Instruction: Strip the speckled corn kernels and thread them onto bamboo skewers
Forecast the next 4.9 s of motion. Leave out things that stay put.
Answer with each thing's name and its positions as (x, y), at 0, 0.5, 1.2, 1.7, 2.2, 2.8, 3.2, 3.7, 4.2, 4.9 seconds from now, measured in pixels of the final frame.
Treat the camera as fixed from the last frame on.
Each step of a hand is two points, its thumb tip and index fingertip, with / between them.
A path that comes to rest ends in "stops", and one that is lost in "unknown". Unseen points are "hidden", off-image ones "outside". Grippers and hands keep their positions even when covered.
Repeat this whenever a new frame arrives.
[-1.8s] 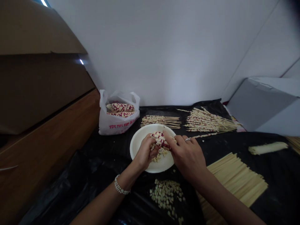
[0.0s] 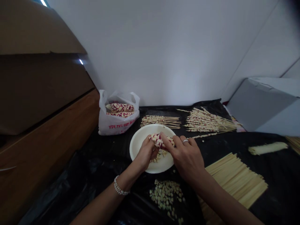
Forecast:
left hand: (160, 142)/(157, 141) (159, 135)/(156, 140) (156, 134)/(155, 141) (155, 136)/(154, 142) (155, 136)/(154, 142) (156, 135)/(155, 139) (156, 140)/(154, 140) (156, 138)/(156, 143) (157, 144)/(155, 144) (160, 141)/(156, 142)
right hand: (171, 146)/(162, 134) (172, 146)/(165, 132) (175, 150)/(165, 133) (174, 153)/(164, 135) (174, 154)/(164, 134) (172, 155)/(164, 134) (174, 153)/(165, 131) (176, 146)/(167, 131) stops

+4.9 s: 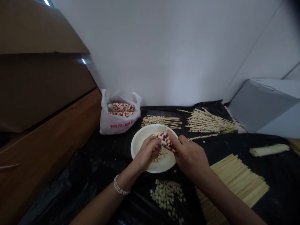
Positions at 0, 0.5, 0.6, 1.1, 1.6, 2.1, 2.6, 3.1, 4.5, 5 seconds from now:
left hand: (162, 140)/(158, 142) (161, 145)/(159, 144) (160, 148)/(159, 144) (159, 140)/(156, 142) (160, 144)/(158, 143) (161, 144)/(160, 145) (161, 143)/(159, 143) (161, 136)/(160, 140) (158, 138)/(158, 140) (158, 139)/(156, 141)

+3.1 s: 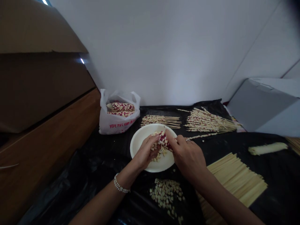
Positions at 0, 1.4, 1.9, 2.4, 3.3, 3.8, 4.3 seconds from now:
red and white speckled corn cob: (166, 141) (166, 143) (166, 142) (165, 143) (164, 143) (167, 142) (167, 147)
left hand: (159, 136)/(159, 140) (157, 138)/(157, 140) (157, 139)/(155, 141) (159, 141)/(158, 142) (155, 139)/(157, 142) (156, 142)/(157, 137) (155, 139)/(155, 145)
right hand: (176, 145)/(167, 132) (175, 149)/(165, 134) (174, 147)/(165, 133) (173, 149)/(164, 136) (173, 150)/(164, 136) (177, 150)/(167, 133) (175, 155)/(165, 137)

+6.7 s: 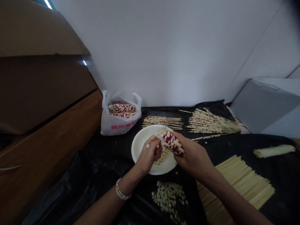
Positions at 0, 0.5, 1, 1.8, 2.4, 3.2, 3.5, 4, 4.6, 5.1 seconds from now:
red and white speckled corn cob: (172, 142) (172, 143) (169, 145) (173, 143) (172, 144) (175, 144) (178, 138) (186, 137) (169, 134) (165, 135)
left hand: (161, 140)/(158, 146) (162, 136)/(160, 145) (162, 143)/(159, 145) (163, 140)/(162, 143) (160, 137)/(161, 146) (170, 146)/(164, 132) (157, 133)/(157, 133) (174, 147)/(179, 149) (166, 147)/(179, 151) (167, 148)/(170, 149)
right hand: (179, 152)/(169, 134) (180, 146)/(173, 132) (178, 147)/(169, 136) (181, 149)/(174, 136) (180, 150)/(173, 136) (179, 156)/(171, 136) (189, 156)/(180, 122) (185, 130)/(186, 127) (162, 125)/(165, 124) (160, 122)/(162, 123)

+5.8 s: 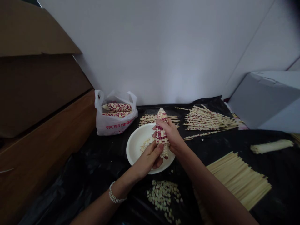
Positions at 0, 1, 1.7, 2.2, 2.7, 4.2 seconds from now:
red and white speckled corn cob: (162, 133) (162, 133) (163, 132) (163, 132) (157, 136) (157, 135)
left hand: (164, 144)/(165, 150) (164, 144)/(163, 153) (160, 150)/(164, 151) (163, 143)/(164, 150) (159, 152)/(160, 157) (158, 151)/(158, 155)
right hand: (155, 120)/(158, 121) (154, 121)/(158, 123) (156, 120)/(160, 121) (156, 119)/(160, 121) (148, 128)/(154, 124) (148, 128)/(154, 122)

